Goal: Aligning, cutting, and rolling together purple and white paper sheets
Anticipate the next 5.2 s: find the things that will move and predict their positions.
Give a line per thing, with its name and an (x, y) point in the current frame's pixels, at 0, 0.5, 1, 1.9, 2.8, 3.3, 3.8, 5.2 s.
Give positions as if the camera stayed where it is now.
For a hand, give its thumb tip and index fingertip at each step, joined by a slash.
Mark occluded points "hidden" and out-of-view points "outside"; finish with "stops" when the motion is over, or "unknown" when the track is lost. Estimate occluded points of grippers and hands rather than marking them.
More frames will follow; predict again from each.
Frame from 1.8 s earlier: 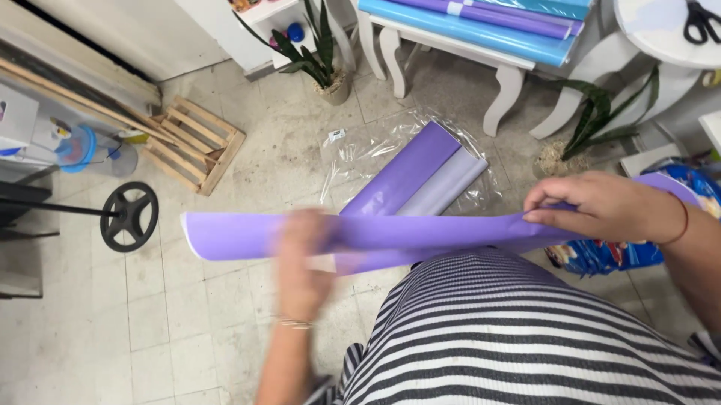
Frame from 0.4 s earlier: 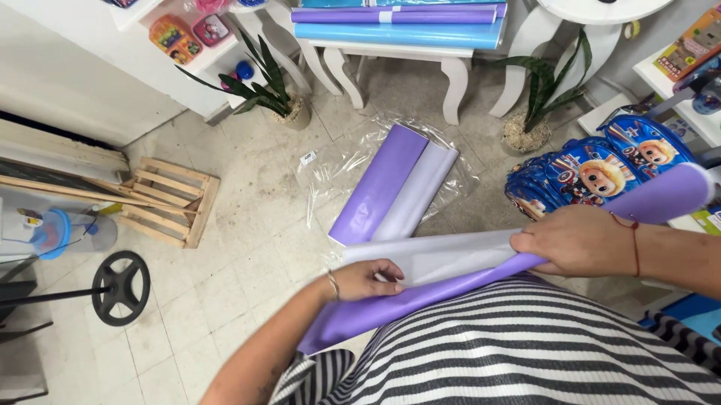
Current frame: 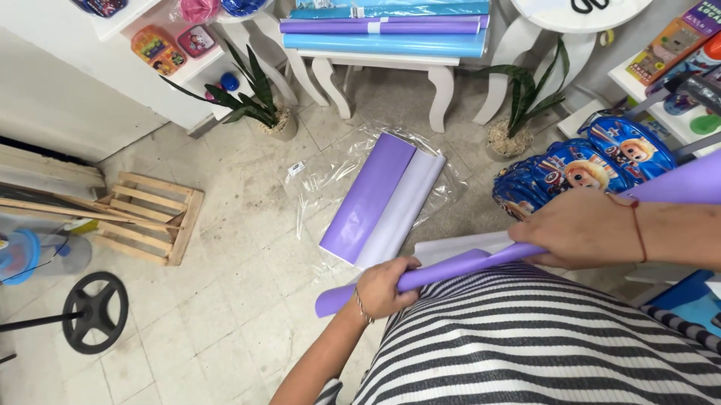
purple paper sheet roll: (501, 250) (505, 249) (502, 265) (524, 269) (502, 246) (506, 252) (504, 263) (513, 271)
left hand: (415, 293)/(418, 267) (403, 282)/(406, 272) (398, 285)/(393, 273) (416, 307)/(421, 289) (400, 260)/(398, 254) (417, 285)/(401, 288) (400, 316)/(414, 286) (419, 311)/(428, 277)
right hand: (522, 258)/(537, 247) (564, 265)/(584, 249) (584, 289)/(603, 278) (582, 304)/(591, 291) (584, 259)/(601, 245) (531, 261)/(536, 231) (568, 282)/(558, 260) (638, 291)/(616, 282)

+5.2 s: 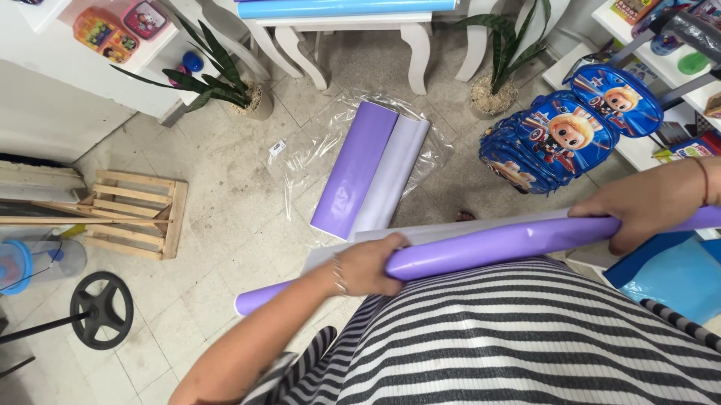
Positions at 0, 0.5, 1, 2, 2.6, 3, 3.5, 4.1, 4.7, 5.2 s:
purple paper sheet roll: (490, 244) (484, 242) (490, 239) (481, 243) (467, 228) (451, 211) (475, 217) (465, 248) (474, 254) (479, 244)
left hand: (397, 293)/(406, 257) (420, 281)/(431, 249) (410, 286)/(414, 261) (393, 288)/(399, 273) (378, 282)/(384, 269) (349, 280)/(355, 269) (368, 289)/(378, 275) (392, 291)/(390, 264) (396, 299)/(395, 275) (393, 286)/(397, 266)
right hand: (615, 253)/(594, 244) (542, 244)/(543, 227) (559, 256)/(548, 243) (586, 244)/(573, 233) (612, 209)/(604, 198) (620, 161)/(593, 136) (629, 183)/(647, 128) (533, 252)/(526, 239) (565, 263)/(554, 253) (604, 250)/(580, 243)

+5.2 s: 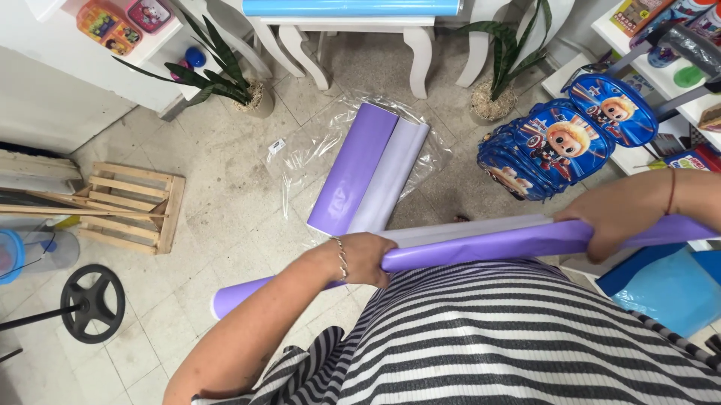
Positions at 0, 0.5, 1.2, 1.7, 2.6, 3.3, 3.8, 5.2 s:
purple paper sheet roll: (473, 246) (447, 222) (460, 232) (474, 240) (469, 229) (470, 231) (455, 237) (460, 228)
left hand: (386, 285)/(391, 266) (374, 276)/(380, 259) (340, 305)/(345, 285) (310, 328)/(330, 304) (394, 253)/(395, 233) (390, 272)/(394, 251) (412, 263)/(411, 236) (399, 269)/(402, 245)
right hand: (595, 256)/(572, 248) (610, 191)/(592, 139) (557, 218)/(544, 203) (583, 220)/(562, 203) (555, 253)/(546, 242) (570, 250)/(554, 242) (520, 247)/(514, 239) (499, 234)/(499, 219)

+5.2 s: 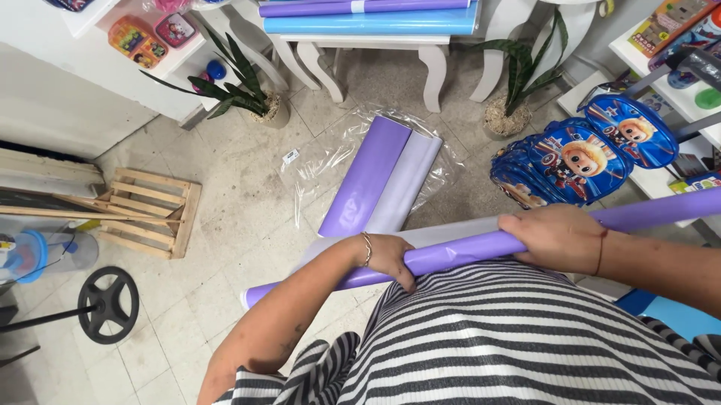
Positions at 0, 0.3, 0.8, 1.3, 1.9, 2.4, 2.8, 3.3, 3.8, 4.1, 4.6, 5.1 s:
purple paper sheet roll: (473, 247) (472, 245) (469, 241) (457, 247) (454, 242) (466, 236) (455, 234) (465, 239) (466, 233) (475, 223) (481, 203) (460, 196)
left hand: (411, 287)/(414, 263) (422, 278)/(425, 254) (421, 273)/(423, 248) (410, 279)/(414, 255) (419, 275)/(418, 250) (413, 261)/(415, 241) (415, 266)/(415, 243) (415, 262)/(420, 241) (426, 257)/(428, 236) (444, 246)/(443, 228) (463, 231)/(458, 212) (436, 206)/(437, 194)
right hand: (513, 255)/(512, 239) (522, 256)/(519, 241) (506, 256)/(489, 236) (499, 250)/(485, 227) (480, 250)/(467, 227) (497, 251)/(486, 232) (486, 247)/(472, 224) (496, 254)/(482, 236) (503, 242)/(491, 224) (504, 232)/(492, 212) (524, 210)/(509, 190) (513, 204)/(497, 188)

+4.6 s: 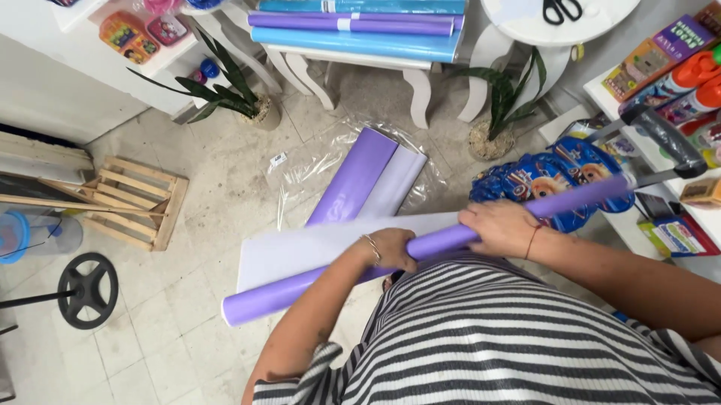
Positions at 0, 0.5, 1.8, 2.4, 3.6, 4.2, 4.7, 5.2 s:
purple paper sheet roll: (434, 242) (416, 232) (356, 213) (378, 202) (391, 176) (454, 121) (434, 124) (420, 128)
left hand: (413, 268)/(412, 247) (391, 240)/(394, 228) (339, 233)/(342, 215) (376, 215)/(379, 194) (387, 202)/(385, 179) (315, 215)/(313, 207) (231, 180)/(267, 171) (286, 162)/(290, 156)
right hand: (472, 254)/(462, 232) (464, 246)/(453, 228) (395, 221)/(390, 200) (405, 210)/(400, 189) (431, 139)/(423, 121) (541, 25)/(538, 45) (596, 32)/(586, 42) (506, 35)/(509, 43)

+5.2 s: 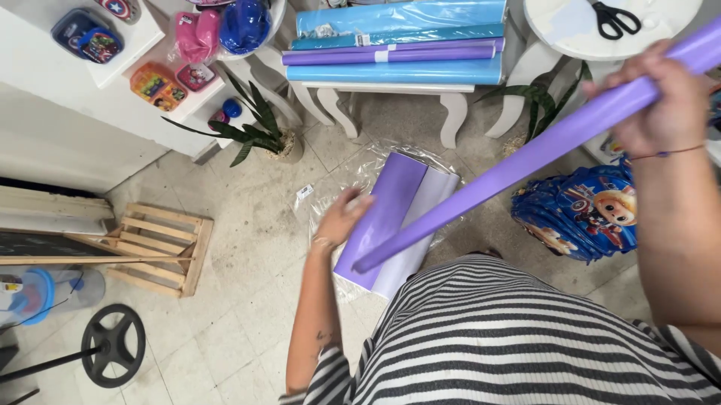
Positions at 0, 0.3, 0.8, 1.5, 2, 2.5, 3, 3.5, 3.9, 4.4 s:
purple paper sheet roll: (530, 158) (490, 158) (483, 114) (467, 81) (458, 76) (464, 64) (469, 65) (454, 112) (470, 133) (470, 125)
white paper strip: (571, 23) (571, 23) (571, 23) (571, 23) (571, 26) outside (471, 60) (468, 131) (502, 147) (469, 147)
left hand: (374, 203)/(366, 194) (459, 231)/(456, 214) (454, 197)/(452, 175) (471, 133)/(457, 129) (470, 128)/(456, 127) (471, 114)/(454, 115) (474, 113)/(460, 110) (431, 142)/(446, 157) (436, 166)/(446, 166) (435, 164)/(442, 164)
right hand: (644, 57)/(646, 64) (518, 85)/(525, 86) (478, 81)/(476, 83) (560, 48)/(552, 43) (566, 51)/(560, 44) (555, 27)/(543, 38) (455, 109)/(471, 95) (453, 157)/(458, 129) (480, 157)/(475, 142) (460, 164)/(451, 146)

